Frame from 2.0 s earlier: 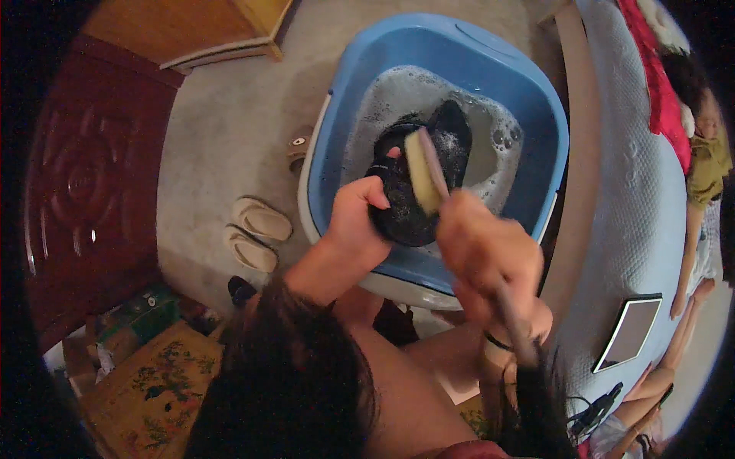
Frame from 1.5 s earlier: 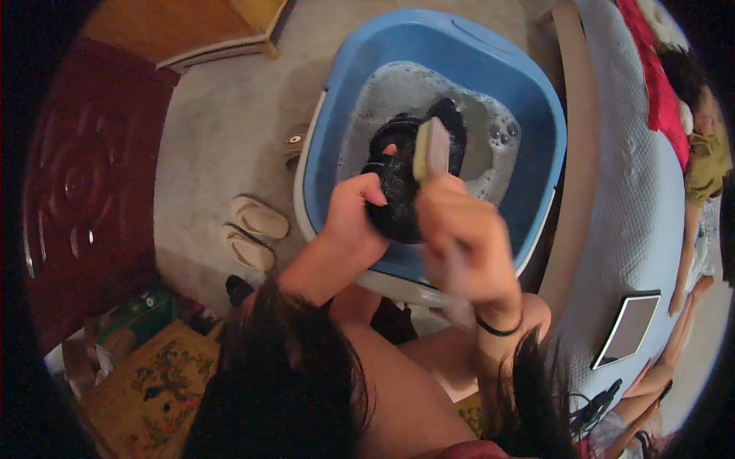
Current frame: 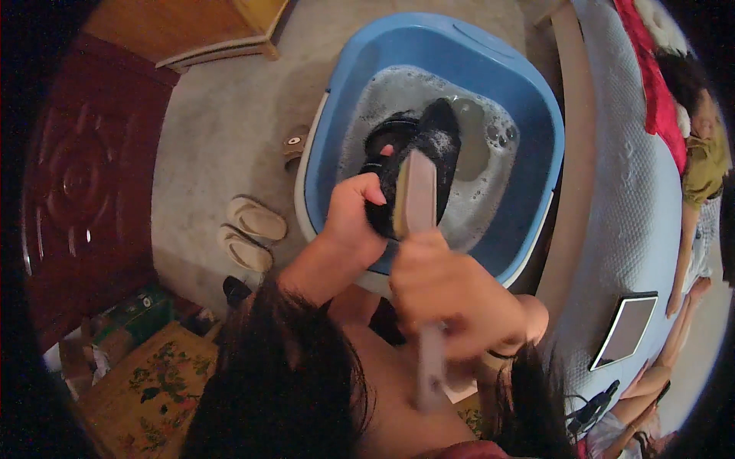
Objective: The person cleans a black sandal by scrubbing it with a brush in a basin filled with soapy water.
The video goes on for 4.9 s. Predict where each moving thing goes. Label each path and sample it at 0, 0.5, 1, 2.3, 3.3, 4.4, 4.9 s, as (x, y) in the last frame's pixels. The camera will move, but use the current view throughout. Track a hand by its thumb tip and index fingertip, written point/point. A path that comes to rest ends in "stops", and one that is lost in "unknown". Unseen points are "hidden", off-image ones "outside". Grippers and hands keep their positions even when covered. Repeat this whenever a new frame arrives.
long-handled scrub brush: (421, 252) (455, 247) (451, 281) (431, 205) (431, 209) (435, 264) (436, 251)
left hand: (378, 195)/(395, 152) (383, 189)/(407, 148) (368, 191)/(395, 177) (378, 194)/(402, 151) (379, 193)/(403, 149) (380, 193)/(409, 166) (392, 191)/(417, 150)
right hand: (401, 338)/(425, 321) (492, 341)/(506, 311) (481, 388)/(493, 350) (405, 249)/(435, 249) (404, 259)/(419, 237) (438, 350)/(453, 329) (432, 298)/(461, 300)

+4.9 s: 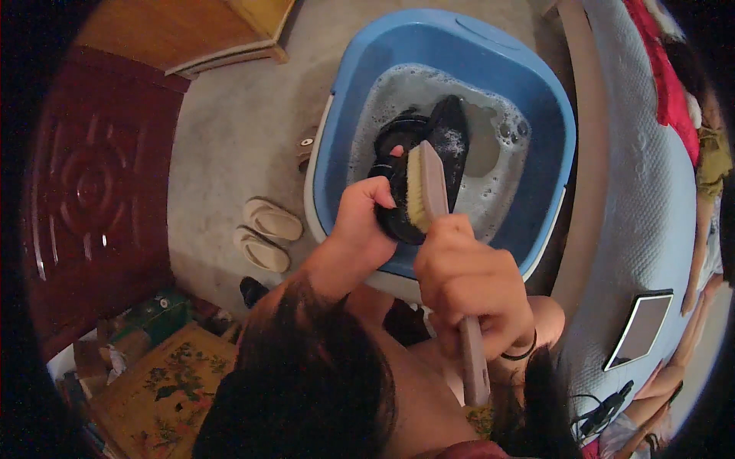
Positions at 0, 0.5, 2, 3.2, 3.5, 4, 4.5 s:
black sandal: (420, 165) (465, 162) (422, 167) (425, 167) stops
long-handled scrub brush: (447, 250) (473, 254) (444, 220) (460, 252) (455, 209) (449, 214) (452, 219)
left hand: (403, 189)/(429, 148) (401, 191)/(425, 150) (392, 195)/(416, 150) (392, 196)/(415, 166) (397, 199)/(414, 158) (396, 202)/(415, 155) (394, 197)/(416, 150)
right hand: (442, 298)/(472, 300) (426, 335)/(450, 322) (427, 271)/(439, 262) (432, 298)/(460, 304) (426, 252)/(447, 246) (412, 259)/(431, 243) (428, 256)/(452, 256)

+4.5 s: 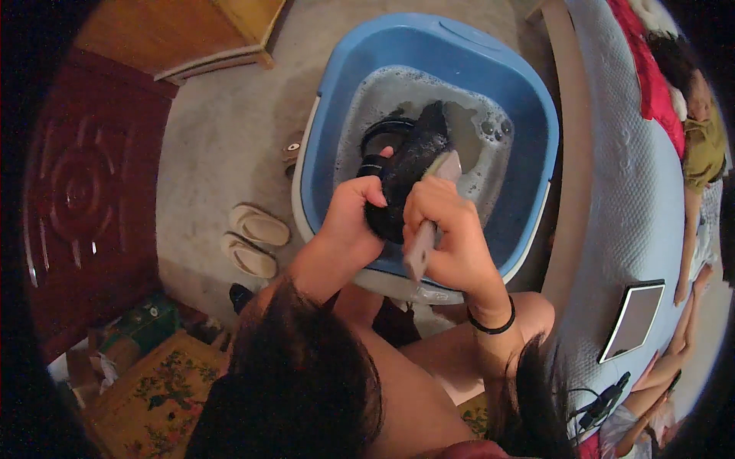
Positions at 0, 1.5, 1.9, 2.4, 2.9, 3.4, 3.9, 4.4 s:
long-handled scrub brush: (431, 211) (417, 213) (419, 211) (417, 224) (416, 227) (416, 242) (418, 246) (419, 251)
right hand: (408, 249)/(432, 247) (383, 270)/(403, 258) (391, 251)/(403, 234) (391, 285)/(399, 259) (383, 273)/(404, 261) (388, 305)/(405, 297) (388, 306)/(402, 291) (386, 319)/(414, 313)

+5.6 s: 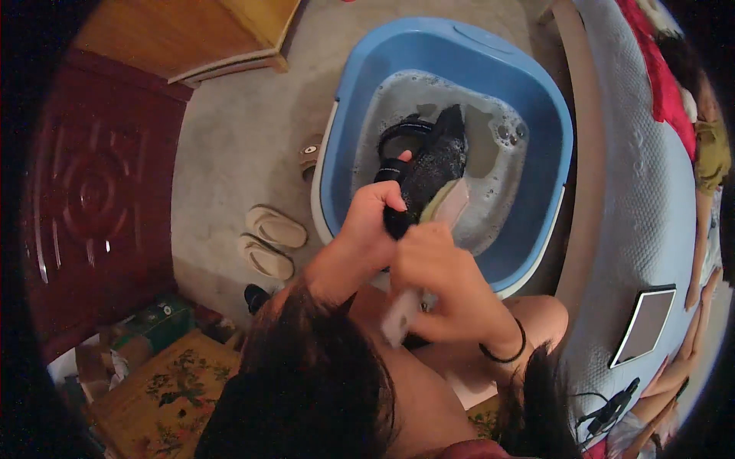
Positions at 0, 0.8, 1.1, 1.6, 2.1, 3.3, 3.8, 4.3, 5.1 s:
long-handled scrub brush: (427, 250) (445, 280) (420, 252) (421, 243) (423, 243) (426, 233) (431, 234) (421, 244) (424, 239)
right hand: (401, 315)/(407, 295) (412, 346)/(434, 342) (390, 309)/(395, 288) (388, 311)/(400, 287) (393, 316)/(401, 288) (392, 299)/(409, 278) (391, 295)/(406, 270) (390, 345)/(409, 308) (390, 316)/(411, 289)

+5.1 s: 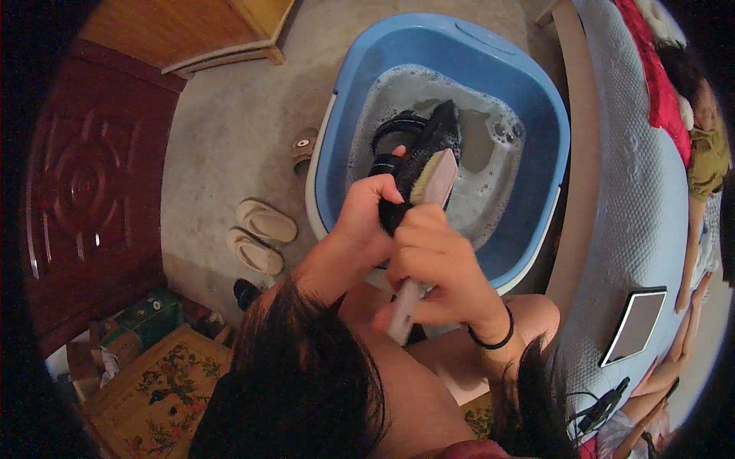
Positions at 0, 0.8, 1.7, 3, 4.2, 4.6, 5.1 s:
long-handled scrub brush: (423, 232) (442, 264) (448, 223) (433, 268) (441, 261) (432, 254) (439, 244)
right hand: (386, 308)/(408, 281) (414, 375)/(437, 324) (412, 313)/(436, 269) (411, 375)/(416, 336) (409, 360)/(426, 329) (399, 347)/(406, 316) (405, 343)/(416, 301)

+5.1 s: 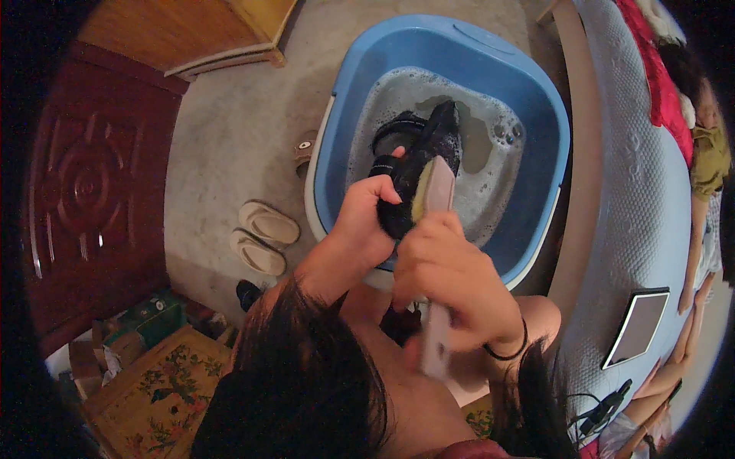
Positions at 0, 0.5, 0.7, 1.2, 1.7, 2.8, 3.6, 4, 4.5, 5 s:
long-handled scrub brush: (436, 247) (437, 237) (441, 274) (437, 278) (436, 283) (436, 285) (451, 266) (433, 246) (429, 254) (427, 247)
right hand: (401, 346)/(413, 304) (403, 346)/(413, 288) (409, 388)/(417, 330) (408, 394)/(407, 332) (405, 389)/(402, 345) (402, 359)/(402, 321) (430, 356)/(426, 311) (396, 327)/(399, 295) (391, 330)/(391, 295) (393, 316)/(394, 290)

